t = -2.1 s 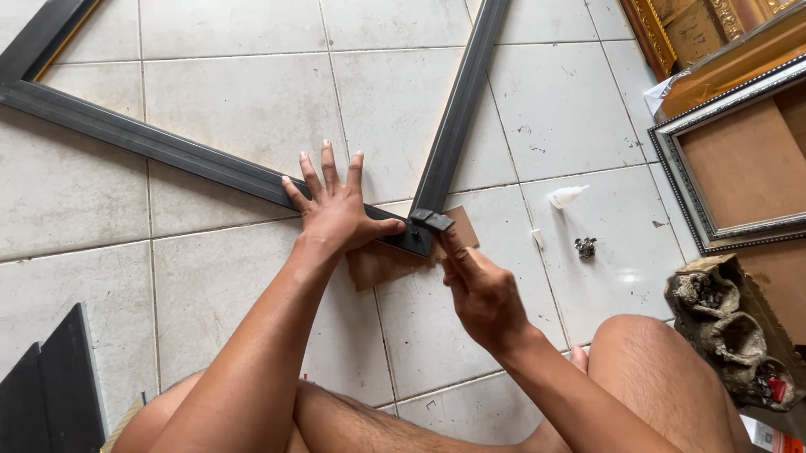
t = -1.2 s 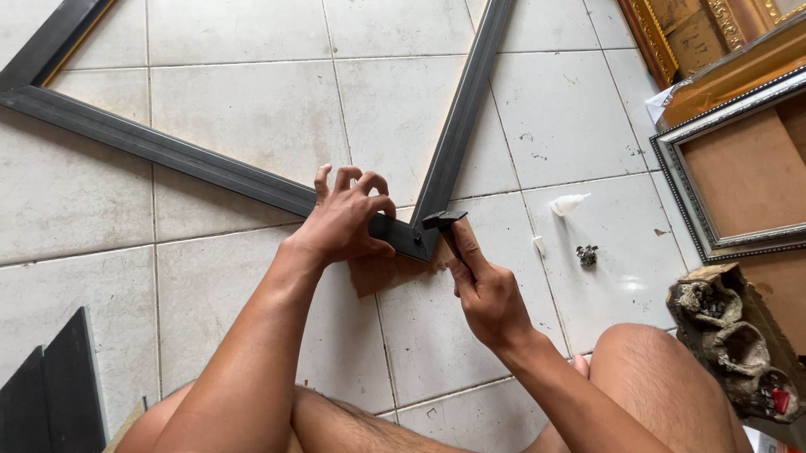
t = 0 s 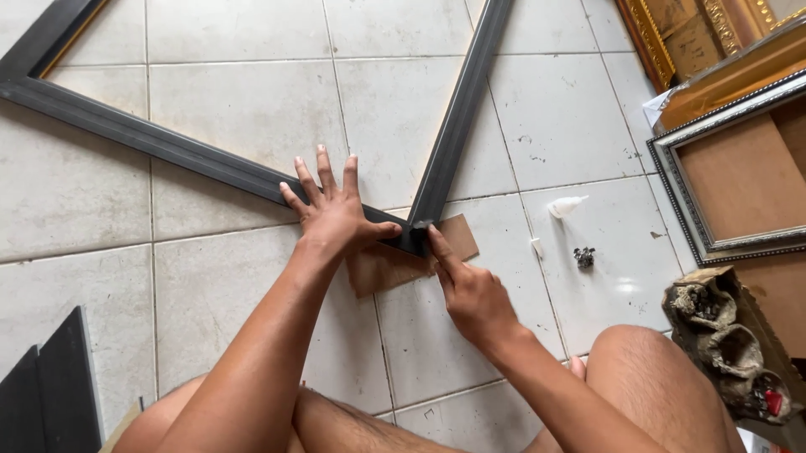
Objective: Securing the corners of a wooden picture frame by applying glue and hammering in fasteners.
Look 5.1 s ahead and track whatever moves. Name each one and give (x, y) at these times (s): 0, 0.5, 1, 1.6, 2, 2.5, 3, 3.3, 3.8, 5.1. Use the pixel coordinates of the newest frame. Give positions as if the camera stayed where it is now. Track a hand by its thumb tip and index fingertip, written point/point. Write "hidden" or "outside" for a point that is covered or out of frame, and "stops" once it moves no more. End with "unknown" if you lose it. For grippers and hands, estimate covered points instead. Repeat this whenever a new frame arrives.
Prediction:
wooden-handled hammer: (450, 260) (453, 252) (451, 261) (518, 305) (518, 305) (518, 305) (518, 305) (518, 305) (518, 305) (524, 280)
small metal fastener: hidden hidden hidden hidden hidden hidden (596, 250) (558, 246) (424, 236) (414, 239)
left hand: (395, 230)/(353, 162) (397, 231)/(351, 164) (397, 233)/(354, 165) (420, 234)/(384, 180) (398, 216)/(384, 179) (393, 215)/(381, 181) (398, 223)/(385, 186) (382, 252)/(387, 214) (374, 246)/(377, 207) (386, 240)/(381, 197)
right hand: (440, 266)/(428, 225) (441, 259)/(429, 213) (442, 265)/(431, 228) (535, 274)/(532, 268) (599, 263)/(599, 255) (594, 269)/(593, 256) (590, 255)/(587, 255) (560, 251)/(560, 249) (432, 239)/(423, 230) (506, 282)/(513, 259)

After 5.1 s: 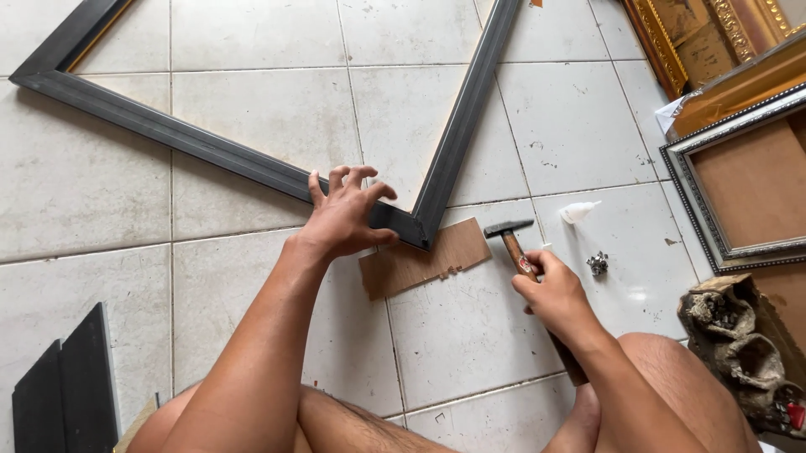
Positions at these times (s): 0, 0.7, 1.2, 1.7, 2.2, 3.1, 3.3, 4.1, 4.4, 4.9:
dark grey picture frame: (214, 151) (214, 151) (214, 151) (214, 151) (214, 151) (208, 155) (194, 150) (274, 150) (401, 145) (417, 143)
wooden-handled hammer: (535, 283) (463, 270) (461, 269) (469, 257) (462, 262) (538, 320) stops
left hand: (396, 243)/(391, 200) (406, 232)/(361, 170) (407, 235)/(361, 169) (406, 233)/(359, 170) (406, 235)/(360, 172) (387, 197)/(375, 175) (308, 112)/(336, 149) (307, 110)/(302, 119) (348, 161)/(313, 141) (355, 178)/(319, 169)
right hand: (517, 285)/(524, 262) (452, 273)/(444, 229) (447, 277)/(434, 237) (453, 270)/(448, 222) (449, 272)/(438, 227) (476, 267)/(485, 261) (367, 246)/(367, 203) (392, 171)/(352, 142) (481, 139)/(457, 107) (426, 176)/(428, 134)

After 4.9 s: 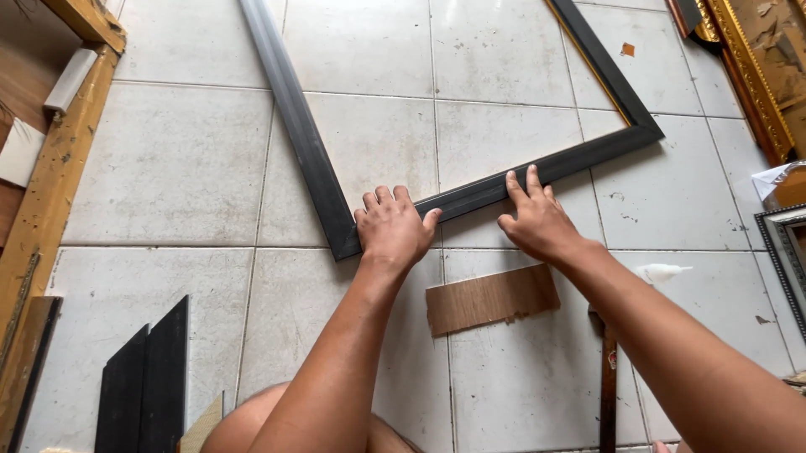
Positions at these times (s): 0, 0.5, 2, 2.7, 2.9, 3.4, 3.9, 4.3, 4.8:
dark grey picture frame: (501, 187) (558, 150) (594, 190) stops
small metal fastener: hidden hidden hidden hidden (692, 328) (619, 282) (515, 272) (507, 286) (503, 284)
left hand: (435, 213)/(400, 200) (451, 294)/(462, 231) (509, 303)/(502, 277) (490, 282)/(493, 262) (492, 280)/(492, 262) (483, 278)/(483, 256) stops
right hand: (505, 220)/(510, 179) (534, 240)/(534, 210) (706, 326)/(704, 317) (696, 338)/(693, 330) (700, 339)/(696, 333) (628, 281)/(623, 277) (521, 282)/(515, 265) (514, 291)/(511, 258) (514, 290)/(511, 256)

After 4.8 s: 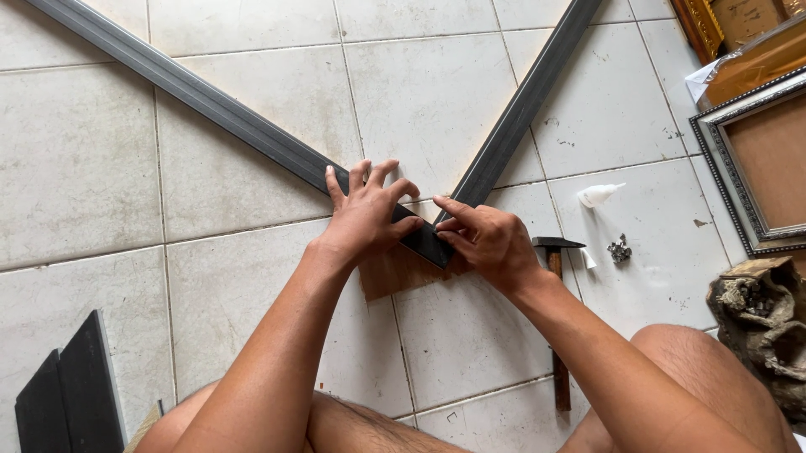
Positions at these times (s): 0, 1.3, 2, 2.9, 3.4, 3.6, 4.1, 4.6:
wooden-handled hammer: (558, 321) (483, 267) (471, 264) (473, 265) (525, 295) stops
left hand: (414, 226)/(412, 201) (420, 220)/(373, 158) (421, 222)/(372, 160) (420, 220)/(371, 156) (444, 229)/(405, 170) (438, 224)/(402, 169) stops
right hand: (447, 231)/(438, 198) (476, 278)/(458, 233) (472, 280)/(451, 233) (472, 282)/(455, 235) (542, 272)/(539, 277) (627, 238)/(624, 240) (625, 239)/(628, 244) (628, 228)/(634, 227)

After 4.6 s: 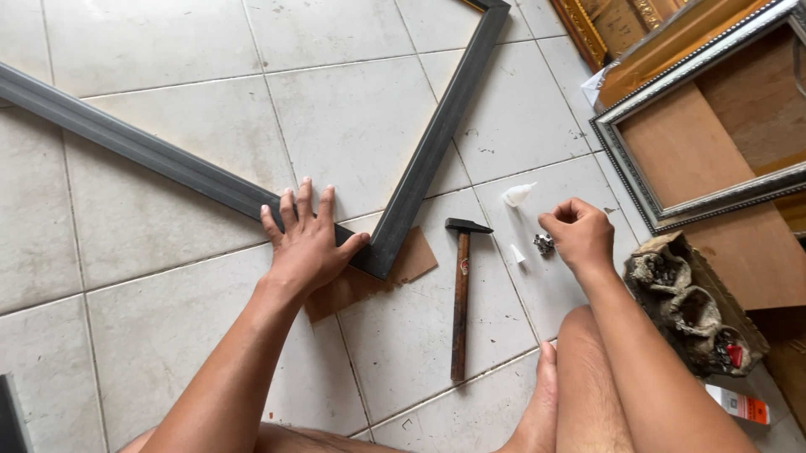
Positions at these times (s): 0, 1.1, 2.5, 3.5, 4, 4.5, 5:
wooden-handled hammer: (462, 294) (462, 294) (462, 294) (462, 294) (453, 308) (457, 298) (456, 299)
small metal fastener: (543, 219) (374, 252) (374, 252) (370, 253) stops
left hand: (363, 238)/(330, 193) (344, 271)/(343, 230) (345, 272)/(343, 231) (353, 250)/(344, 206) (348, 251)/(351, 241) (367, 258)/(368, 253) (366, 267)/(362, 254)
right hand: (545, 222)/(550, 221) (376, 257)/(373, 244) (379, 253)/(377, 246) (429, 279)/(421, 269) (427, 291)/(435, 259) (436, 273)/(450, 246) (435, 272)/(451, 246)

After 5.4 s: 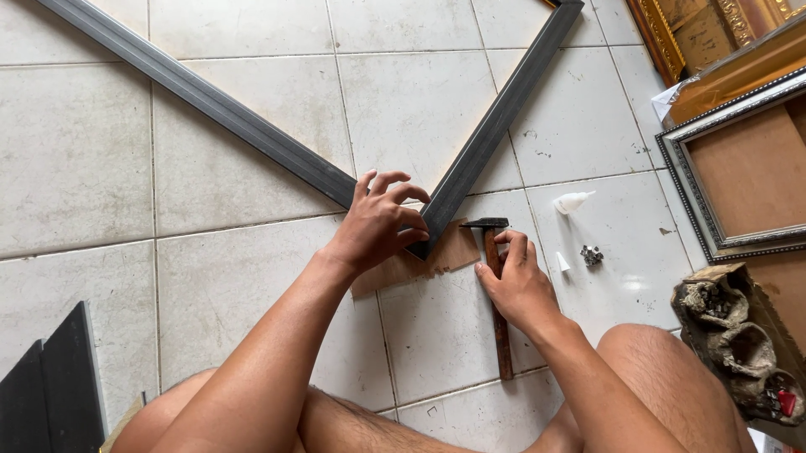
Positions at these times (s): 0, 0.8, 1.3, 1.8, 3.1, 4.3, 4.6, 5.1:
wooden-handled hammer: (497, 296) (497, 297) (498, 297) (486, 264) (473, 247) (512, 291) (503, 294) (503, 294)
left hand: (425, 239)/(422, 235) (415, 241)/(415, 237) (416, 245)/(418, 234) (398, 250)/(398, 213) (403, 230)/(368, 163) (423, 230)/(394, 177) (410, 213)/(397, 179) (412, 246)/(407, 203)
right hand: (483, 267)/(501, 242) (482, 266)/(501, 242) (486, 269)/(504, 248) (476, 257)/(471, 231) (462, 249)/(457, 207) (509, 260)/(506, 250) (614, 247)/(610, 241) (596, 258)/(593, 255)

